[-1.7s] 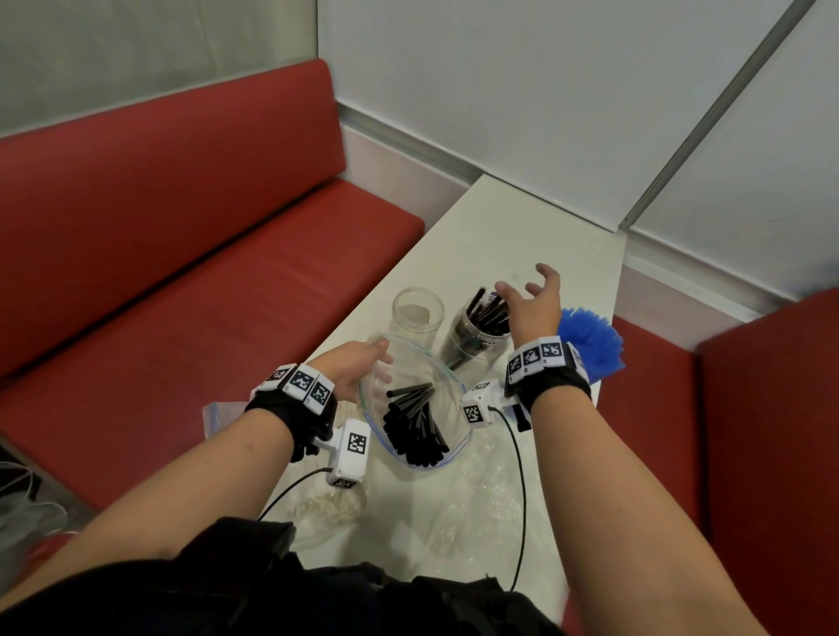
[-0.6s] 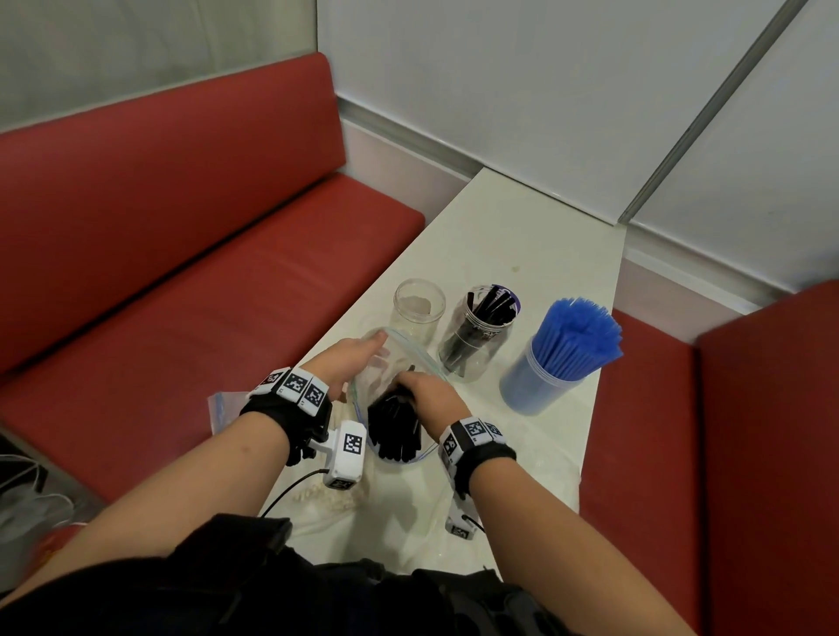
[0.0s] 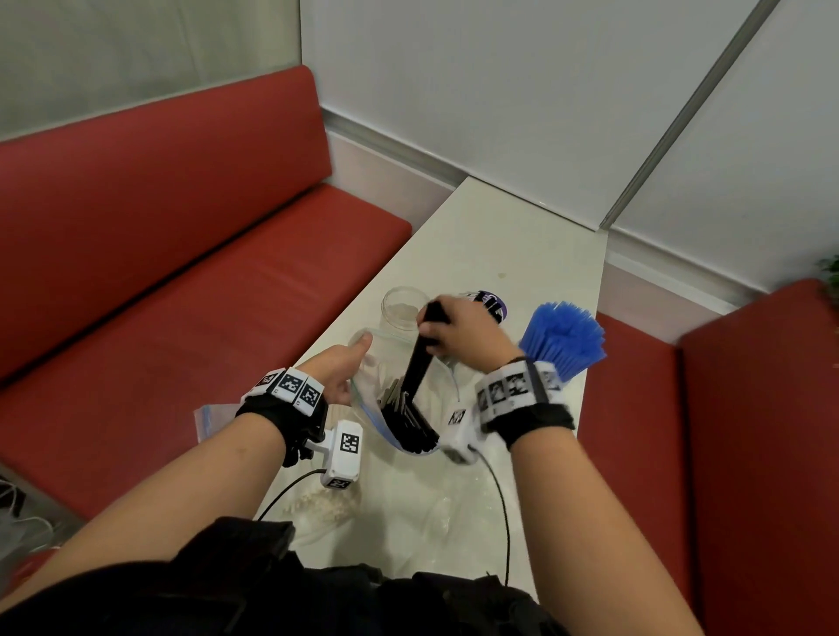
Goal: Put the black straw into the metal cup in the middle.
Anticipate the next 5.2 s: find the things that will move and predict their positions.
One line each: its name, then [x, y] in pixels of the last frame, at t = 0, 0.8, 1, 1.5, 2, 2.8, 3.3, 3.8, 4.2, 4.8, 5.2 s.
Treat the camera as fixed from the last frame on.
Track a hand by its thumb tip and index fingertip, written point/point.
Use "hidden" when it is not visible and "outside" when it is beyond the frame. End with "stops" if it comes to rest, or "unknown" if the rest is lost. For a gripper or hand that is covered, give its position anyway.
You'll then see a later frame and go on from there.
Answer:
clear zip bag: [406, 397] [406, 394] [404, 392] [397, 391] [392, 379] [392, 381] [399, 383] [398, 383] [398, 383] [399, 382] [384, 404]
bunch of black straws: [422, 351] [477, 318] hidden hidden hidden hidden hidden hidden hidden hidden hidden
bunch of black straws: hidden hidden hidden hidden [392, 405] [404, 386] [423, 356] [516, 282] [495, 299] hidden hidden
left hand: [371, 332]/[379, 364] [374, 334]/[379, 368] [369, 333]/[375, 365] [368, 329]/[362, 383] [376, 403]/[374, 403] [379, 358]/[378, 373] [376, 363]/[378, 380] [377, 365]/[373, 380] [376, 363]/[372, 380] [377, 362]/[371, 378] [375, 348]/[372, 386]
right hand: [426, 328]/[421, 323] [488, 301]/[498, 278] [484, 303]/[485, 279] [410, 401]/[383, 381] [397, 413]/[384, 392] [398, 384]/[397, 379] [427, 336]/[432, 336] [535, 265]/[537, 265] [504, 281]/[517, 273] [494, 324]/[491, 287] [416, 380]/[392, 382]

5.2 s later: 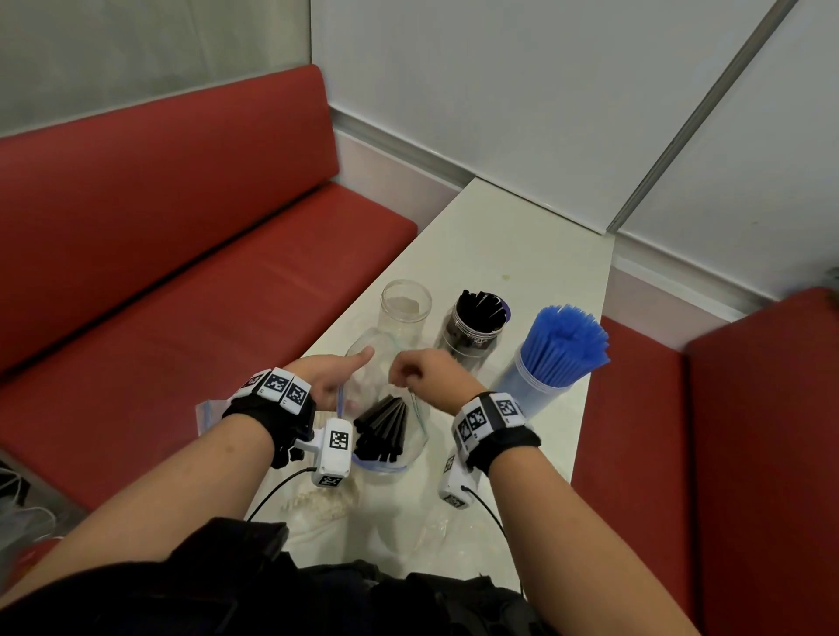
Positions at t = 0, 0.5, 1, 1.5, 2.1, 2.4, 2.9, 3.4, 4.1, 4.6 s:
clear zip bag: [384, 404] [378, 402] [393, 380] [401, 381] [403, 382] [398, 383] [400, 382] [386, 394] [417, 383] [423, 385]
bunch of black straws: hidden [374, 414] [409, 376] [426, 357] [507, 265] [499, 277] hidden hidden hidden hidden
left hand: [376, 347]/[372, 385] [374, 342]/[386, 400] [378, 348]/[383, 362] [376, 354]/[377, 368] [375, 357]/[378, 370] [370, 357]/[372, 370] [373, 356]/[375, 370] [370, 342]/[377, 363] [396, 358]/[406, 372] [391, 354]/[401, 370]
right hand: [416, 381]/[392, 382] [383, 422]/[381, 405] [402, 369]/[407, 363] [423, 344]/[425, 336] [510, 250]/[513, 243] [500, 267]/[501, 263] [476, 301]/[490, 270] [418, 369]/[398, 368] [401, 397]/[403, 389] [408, 393]/[409, 389]

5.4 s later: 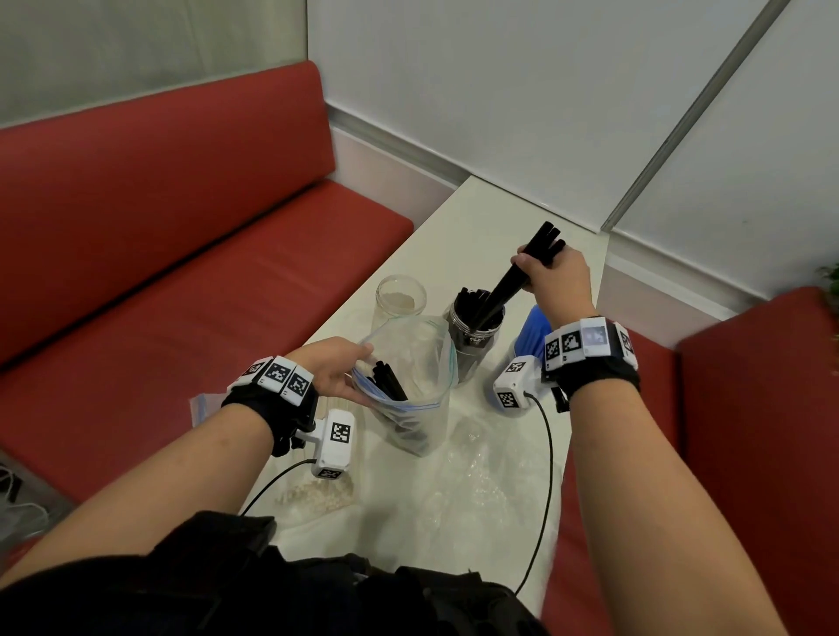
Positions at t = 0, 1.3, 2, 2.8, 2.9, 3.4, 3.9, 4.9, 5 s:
bunch of black straws: hidden hidden hidden hidden [393, 385] [400, 390] [443, 351] [528, 291] [522, 282]
left hand: [374, 352]/[379, 372] [376, 348]/[382, 371] [372, 351]/[378, 371] [382, 354]/[389, 364] [382, 347]/[391, 359] [384, 346]/[391, 356] [380, 365]/[382, 369] stops
right hand: [519, 258]/[519, 252] [511, 275]/[517, 275] [461, 315]/[491, 289] [422, 344]/[406, 342] [404, 387]/[398, 378] [400, 402]/[397, 386] [440, 331]/[440, 326] [540, 277]/[540, 276] [525, 274]/[528, 271]

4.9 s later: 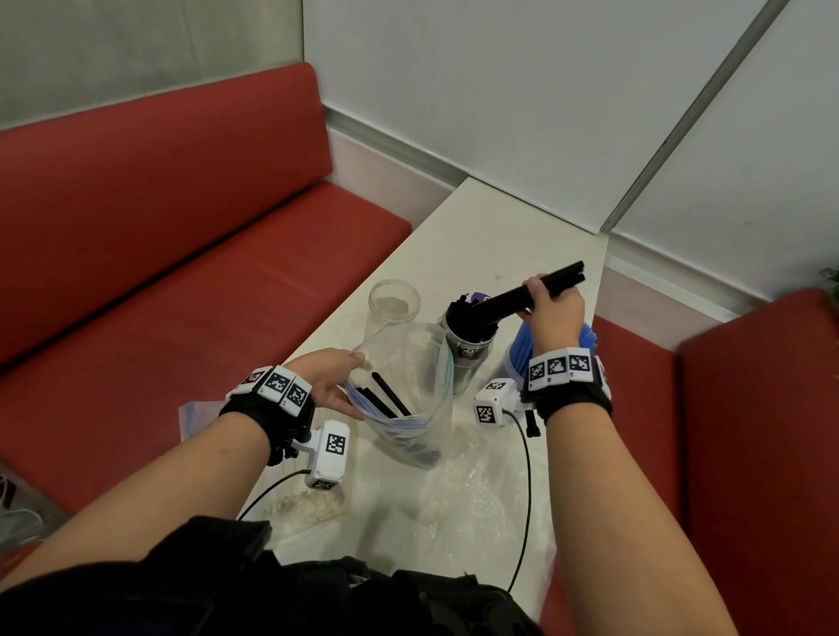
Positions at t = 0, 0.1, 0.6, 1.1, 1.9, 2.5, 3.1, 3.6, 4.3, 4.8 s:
clear zip bag: [404, 391] [405, 391] [405, 389] [404, 388] [402, 385] [373, 392] [366, 381] [363, 379] [356, 384] [357, 387]
bunch of black straws: [522, 296] [515, 287] [466, 320] hidden hidden hidden hidden hidden hidden hidden
single black straw: hidden hidden [482, 286] [452, 298] [452, 298] [452, 298] [452, 298] [452, 298] [428, 311] [408, 302]
left hand: [367, 365]/[373, 376] [369, 365]/[375, 375] [368, 361]/[375, 372] [370, 359]/[376, 371] [367, 359]/[374, 374] [338, 359]/[344, 374] [333, 350]/[343, 364] [331, 359]/[341, 369] [326, 369]/[338, 377] [329, 371]/[339, 383]
right hand: [533, 283]/[534, 281] [518, 279]/[522, 276] [471, 297]/[490, 286] [454, 327]/[472, 303] [458, 311]/[455, 290] [418, 326]/[417, 327] [416, 335]/[426, 330] [420, 332]/[434, 320] [440, 329]/[457, 321] [423, 325]/[431, 318]

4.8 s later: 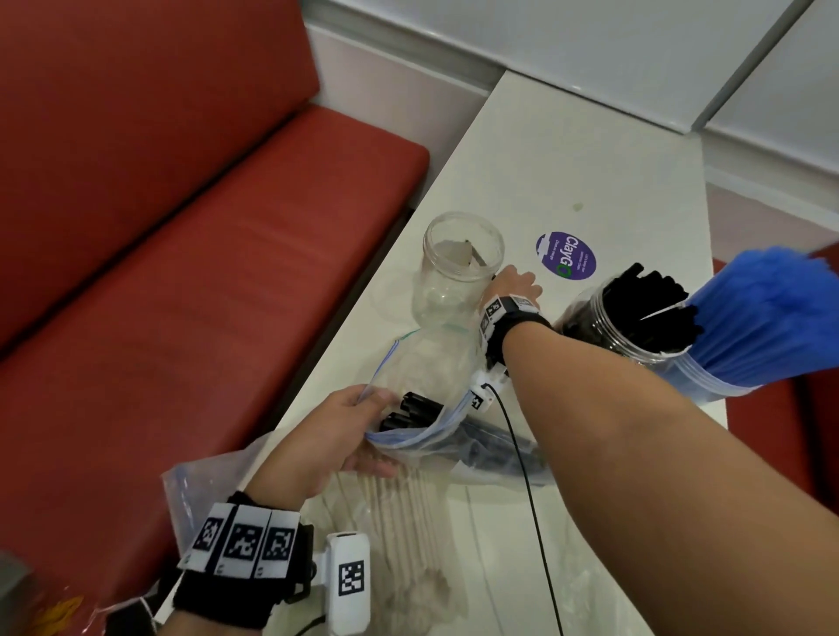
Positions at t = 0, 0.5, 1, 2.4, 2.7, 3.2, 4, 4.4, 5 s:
clear zip bag: [437, 412] [453, 412] [546, 440] [577, 453] [579, 455] [586, 467] [587, 477] [578, 466] [579, 469]
single black straw: [482, 261] [563, 140] outside hidden hidden hidden hidden hidden hidden
bunch of black straws: hidden hidden hidden hidden hidden [564, 437] outside outside outside
left hand: [390, 392]/[407, 406] [399, 402]/[411, 414] [477, 409]/[495, 419] [530, 382]/[531, 400] [535, 372]/[543, 392] [530, 350]/[544, 387] [524, 370]/[538, 400] [519, 360]/[529, 392] [523, 363]/[533, 394]
right hand: [499, 290]/[508, 279] [551, 202]/[551, 178] outside [604, 302]/[626, 268] [656, 305]/[630, 332] [557, 443]/[549, 435] outside outside outside

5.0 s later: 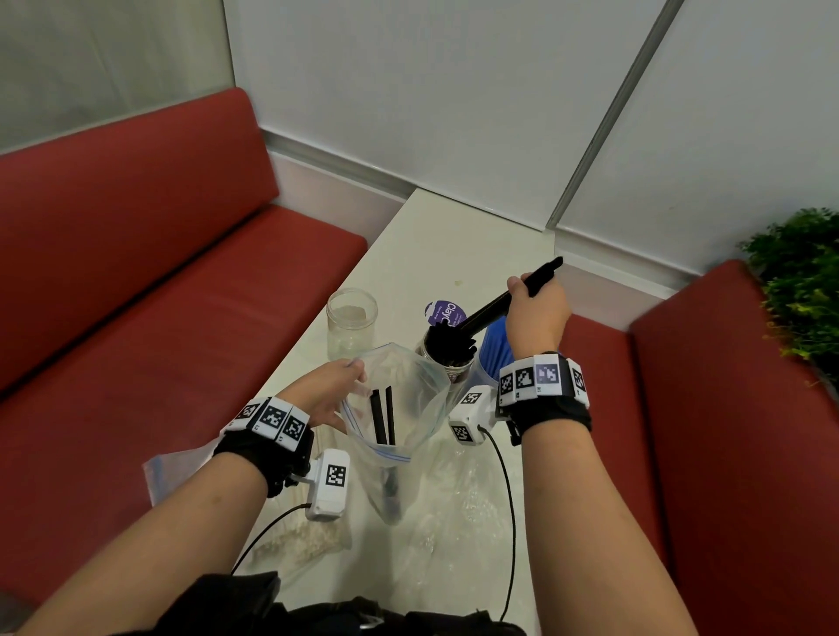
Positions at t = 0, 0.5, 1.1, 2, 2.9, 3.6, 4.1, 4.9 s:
clear zip bag: [392, 421] [389, 422] [391, 422] [368, 415] [364, 398] [400, 428] [414, 434] [414, 434]
bunch of black straws: [507, 299] [497, 307] [470, 307] hidden hidden hidden hidden hidden
bunch of black straws: [383, 421] [383, 421] [383, 421] [383, 421] [356, 405] [468, 351] [497, 297] [468, 317]
left hand: [363, 367]/[366, 382] [357, 363]/[361, 382] [359, 363]/[363, 383] [335, 358]/[339, 381] [330, 332]/[354, 350] [383, 397]/[361, 385] [471, 377]/[448, 301] [468, 368]/[452, 314]
right hand: [519, 276]/[523, 277] [502, 294]/[510, 293] [461, 306]/[469, 301] [420, 337]/[444, 314] [350, 426]/[344, 398] [446, 331]/[444, 332] [482, 289]/[478, 285] [448, 292]/[458, 262]

